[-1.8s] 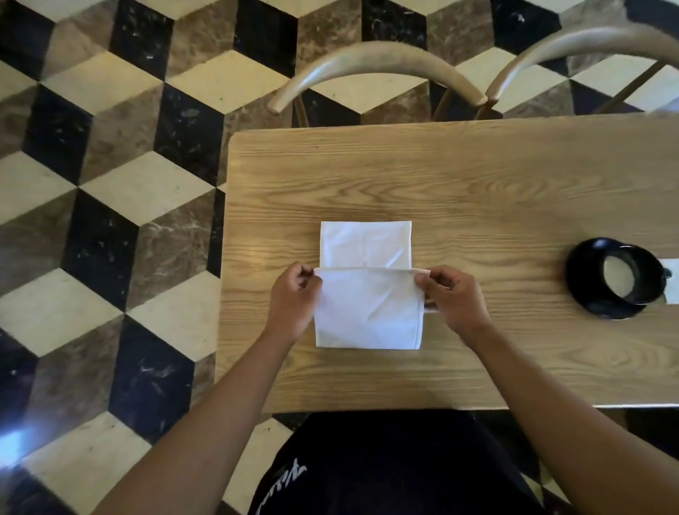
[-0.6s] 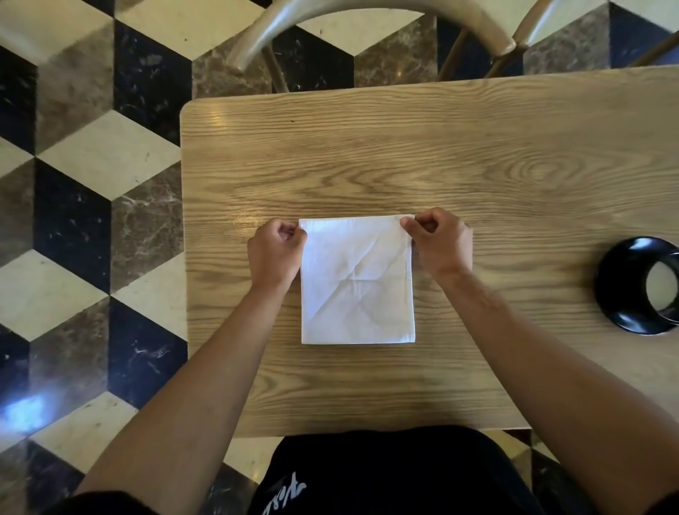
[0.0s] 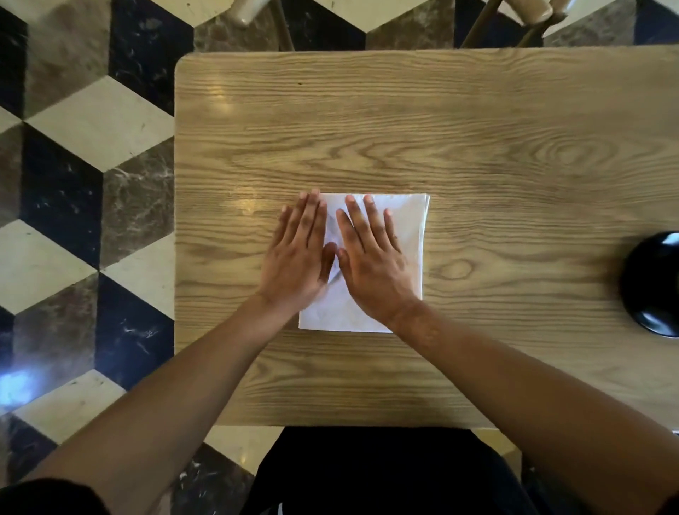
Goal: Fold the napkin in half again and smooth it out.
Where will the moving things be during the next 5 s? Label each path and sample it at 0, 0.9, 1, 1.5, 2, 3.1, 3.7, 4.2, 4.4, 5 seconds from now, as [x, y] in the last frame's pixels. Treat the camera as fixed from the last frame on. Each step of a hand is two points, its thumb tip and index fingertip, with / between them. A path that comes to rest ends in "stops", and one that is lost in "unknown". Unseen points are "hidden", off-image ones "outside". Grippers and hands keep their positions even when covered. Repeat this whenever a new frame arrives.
left hand: [331, 242]/[317, 203] [333, 241]/[312, 196] [335, 239]/[312, 194] [418, 253]/[404, 199] [312, 237]/[290, 192] [364, 275]/[342, 226] [358, 308]/[342, 258] [407, 315]/[390, 260] [403, 313]/[384, 260] [321, 333]/[311, 286]
right hand: [344, 247]/[347, 212] [359, 235]/[374, 191] [392, 225]/[408, 184] [419, 227]/[425, 188] [418, 228]/[424, 187] [421, 241]/[431, 201] [416, 291]/[418, 253] [415, 292]/[417, 253] [415, 292]/[416, 253] [412, 302]/[410, 266]

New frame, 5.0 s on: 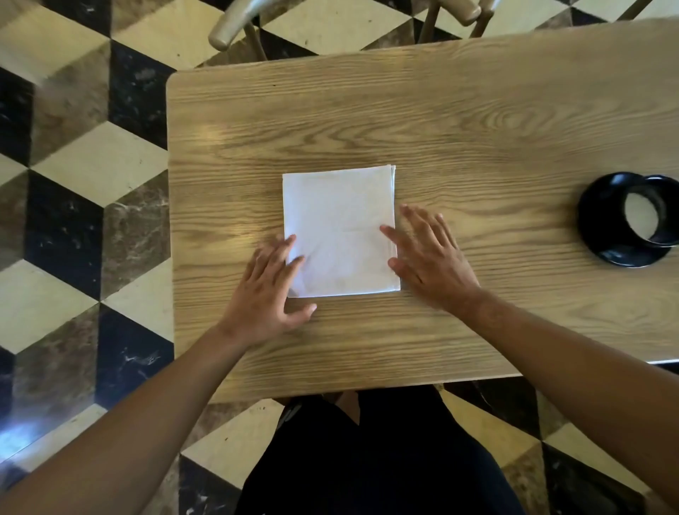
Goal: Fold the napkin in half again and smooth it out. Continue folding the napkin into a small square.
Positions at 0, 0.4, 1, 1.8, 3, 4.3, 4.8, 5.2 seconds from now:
white cloth napkin: [342, 231] [339, 233] [337, 230] [340, 221] stops
left hand: [310, 300]/[298, 257] [291, 297]/[289, 284] [280, 262]/[286, 266] [283, 222]/[282, 237] [285, 210]/[279, 222] [366, 246]/[329, 193] [381, 247]/[341, 186] [381, 244]/[353, 189]
right hand: [391, 258]/[386, 227] [389, 293]/[387, 275] [397, 261]/[392, 253] [385, 224]/[393, 225] [388, 195]/[395, 201] [391, 208]/[384, 176] [390, 208]/[382, 176] [392, 208]/[388, 174]

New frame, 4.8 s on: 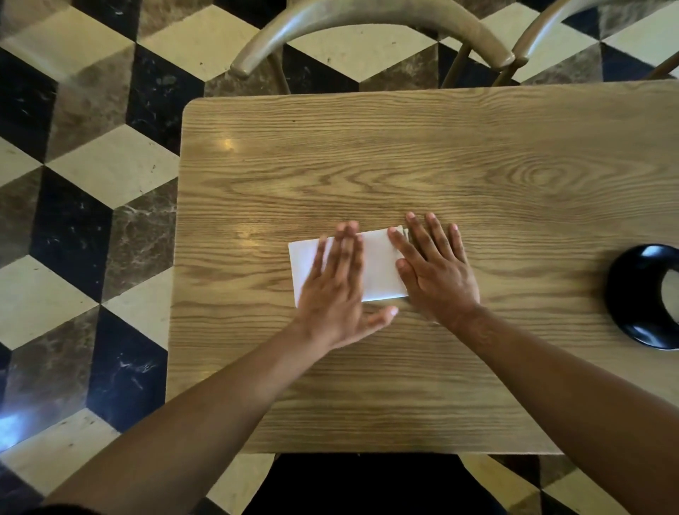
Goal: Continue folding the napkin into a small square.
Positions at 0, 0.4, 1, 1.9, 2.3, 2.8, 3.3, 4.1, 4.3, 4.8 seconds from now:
white cloth napkin: [351, 268] [351, 268] [351, 268] [352, 282] [337, 300] [322, 306] [318, 317] [317, 297] stops
left hand: [393, 306]/[355, 236] [392, 299]/[368, 238] [340, 291]/[312, 240] [365, 353]/[364, 324] [335, 354]/[338, 343] [318, 358]/[319, 344] [299, 364]/[296, 349] [282, 296]/[281, 298] [281, 290]/[281, 298] [278, 287]/[276, 301]
right hand: [405, 260]/[399, 226] [407, 261]/[405, 224] [401, 263]/[403, 228] [386, 319]/[389, 329] [360, 339]/[365, 365] [370, 375]/[347, 322] [359, 350]/[349, 332] [336, 278]/[350, 294] [333, 271]/[348, 287] [330, 267]/[356, 288]

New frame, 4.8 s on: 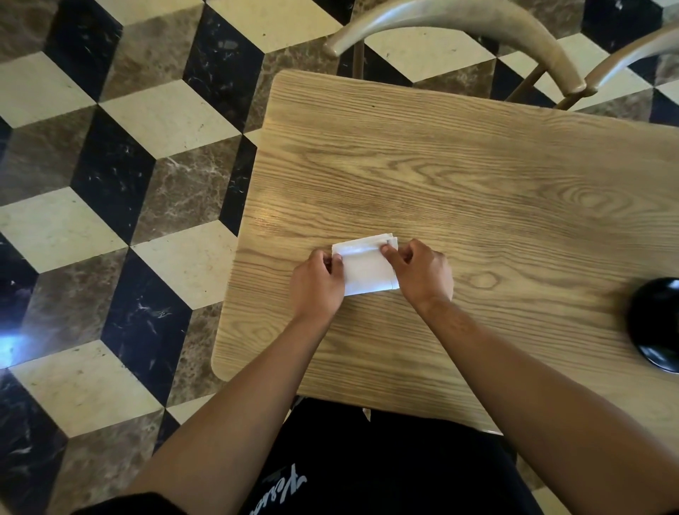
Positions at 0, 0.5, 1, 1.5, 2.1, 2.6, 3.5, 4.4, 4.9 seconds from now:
white cloth napkin: [366, 264] [368, 265] [365, 267] [365, 267] [365, 267] [368, 265] [357, 297] [392, 326] [500, 330]
left hand: [335, 251]/[328, 265] [353, 281]/[340, 243] [363, 284]/[334, 237] [366, 287]/[335, 235] [376, 293]/[344, 235] [368, 288]/[336, 238] [331, 301]/[331, 301] [371, 316]/[372, 314] [483, 336]/[483, 324]
right hand: [385, 243]/[404, 266] [386, 265]/[387, 235] [376, 273]/[385, 228] [378, 271]/[385, 226] [366, 271]/[373, 227] [384, 262]/[400, 228] [383, 291]/[384, 309] [416, 338]/[414, 329] [533, 342]/[530, 331]

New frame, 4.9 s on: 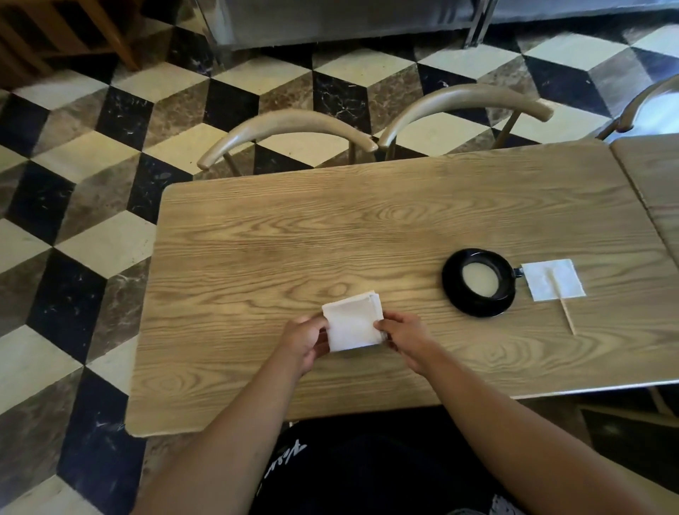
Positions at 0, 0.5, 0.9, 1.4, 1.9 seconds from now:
white cloth napkin: [353, 322] [409, 300] [409, 292] stops
left hand: [334, 328]/[338, 320] [389, 306]/[387, 293] [386, 295]/[385, 282] [389, 308]/[387, 285] [393, 313]/[387, 289]
right hand: [378, 323]/[374, 315] [434, 303]/[431, 307] [438, 291]/[431, 297] [425, 291]/[424, 276] [426, 304]/[427, 288]

